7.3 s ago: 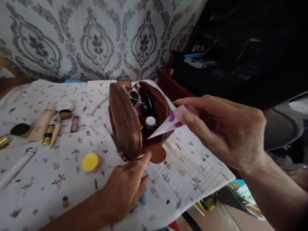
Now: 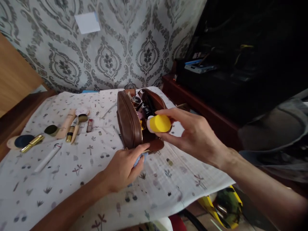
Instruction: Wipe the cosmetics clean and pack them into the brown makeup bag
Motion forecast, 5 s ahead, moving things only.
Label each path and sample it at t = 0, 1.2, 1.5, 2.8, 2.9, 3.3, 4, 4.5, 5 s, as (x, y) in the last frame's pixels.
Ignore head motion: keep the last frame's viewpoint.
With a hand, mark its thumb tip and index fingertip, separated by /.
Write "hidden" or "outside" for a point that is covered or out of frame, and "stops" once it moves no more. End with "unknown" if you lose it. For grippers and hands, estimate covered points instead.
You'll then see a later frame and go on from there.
blue cloth: (139, 160) (139, 161) (139, 162) (142, 163) (142, 165) (142, 165) (141, 166) (141, 165) (143, 163)
jar with yellow lid: (160, 124) hidden hidden hidden hidden hidden hidden (146, 134) (146, 133)
left hand: (144, 156)/(152, 145) (144, 159)/(151, 145) (144, 159)/(152, 147) (145, 161)/(152, 142) stops
right hand: (157, 130)/(153, 116) (147, 134)/(148, 135) (147, 133)/(147, 135) (152, 140)/(153, 145) (150, 137)/(153, 144) (153, 136)/(158, 142) (147, 135)/(150, 139) (154, 137)/(152, 142) (142, 163)/(147, 150)

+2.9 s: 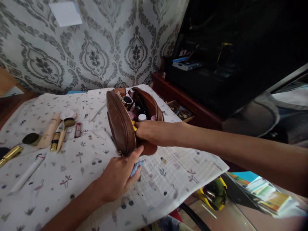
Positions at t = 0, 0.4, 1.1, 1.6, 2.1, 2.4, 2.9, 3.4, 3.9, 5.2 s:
blue cloth: (136, 169) (136, 169) (135, 170) (135, 169) (137, 167) (137, 167) (134, 164) (131, 161) (100, 156) (56, 158)
slim beige tube with silver cap: (62, 139) (62, 139) (62, 139) (62, 139) (62, 139) (62, 139) (62, 139) (62, 139) (62, 139) (67, 150)
left hand: (138, 165)/(145, 144) (138, 167)/(145, 145) (138, 167)/(144, 145) (138, 165)/(144, 145) (139, 165)/(145, 151) (139, 164)/(145, 151) (132, 156)/(143, 142) (126, 159)/(138, 144) (101, 155)/(102, 150) (60, 148)/(62, 144)
right hand: (142, 138)/(146, 145) (145, 136)/(151, 143) (140, 135)/(143, 139) (146, 139)/(145, 144) (135, 167)/(141, 152) (134, 165)/(141, 152) (143, 149)/(140, 149) (146, 152)/(140, 147) (131, 183)/(125, 183) (87, 170)/(85, 174)

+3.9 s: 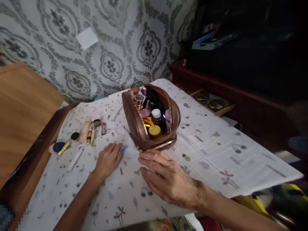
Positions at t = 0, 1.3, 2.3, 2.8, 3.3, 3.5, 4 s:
blue cloth: (121, 151) (91, 151) (101, 143) (101, 150) (113, 146) (113, 149) (94, 162)
slim beige tube with silver cap: (93, 135) (97, 145) (104, 148) (107, 150) (109, 151) stops
left hand: (122, 150)/(123, 146) (93, 144)/(94, 141) (98, 145)/(102, 141) (102, 146)/(107, 141) (114, 148)/(115, 146) (112, 151)/(115, 147) (102, 156)/(106, 152)
right hand: (146, 173)/(140, 173) (112, 161)/(111, 165) (115, 169)/(115, 172) (118, 150)/(110, 142) (119, 150)/(112, 147) (118, 149)/(114, 148) (114, 152)/(114, 150)

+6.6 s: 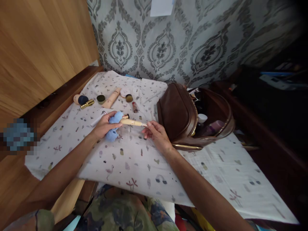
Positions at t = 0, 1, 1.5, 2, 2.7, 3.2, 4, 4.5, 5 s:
blue cloth: (114, 126) (113, 132) (113, 131) (112, 131) (112, 129) (134, 130) (159, 160) (163, 165) (156, 162)
slim beige tube with silver cap: (133, 123) (134, 125) (134, 123) (133, 123) (131, 124) (146, 129) (192, 161) (198, 162) (235, 159)
left hand: (123, 125)/(122, 118) (125, 120)/(122, 126) (123, 118)/(121, 125) (123, 118)/(120, 125) (118, 114)/(117, 119) (138, 129)/(139, 126) (169, 136)/(155, 149) (172, 141)/(162, 152) (168, 141)/(159, 151)
right hand: (147, 122)/(146, 128) (151, 120)/(146, 126) (151, 119)/(146, 129) (154, 118)/(147, 127) (148, 124)/(147, 127) (148, 132)/(148, 131) (236, 180)/(228, 166) (234, 174)/(231, 163) (268, 177)/(271, 167)

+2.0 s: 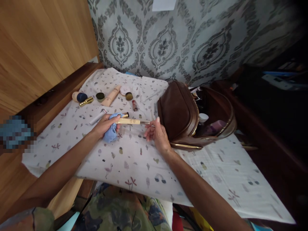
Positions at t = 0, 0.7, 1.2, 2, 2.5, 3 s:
blue cloth: (112, 129) (111, 127) (134, 129) (159, 159) (163, 164) (156, 162)
slim beige tube with silver cap: (133, 121) (130, 122) (146, 128) (193, 161) (198, 162) (236, 160)
left hand: (122, 116)/(120, 123) (118, 112)/(117, 118) (137, 128)/(139, 124) (169, 135)/(155, 148) (173, 141)/(161, 151) (168, 140)/(158, 151)
right hand: (155, 117)/(147, 126) (148, 123)/(147, 125) (148, 131)/(148, 129) (237, 181)/(229, 167) (235, 175)/(232, 164) (271, 178)/(274, 168)

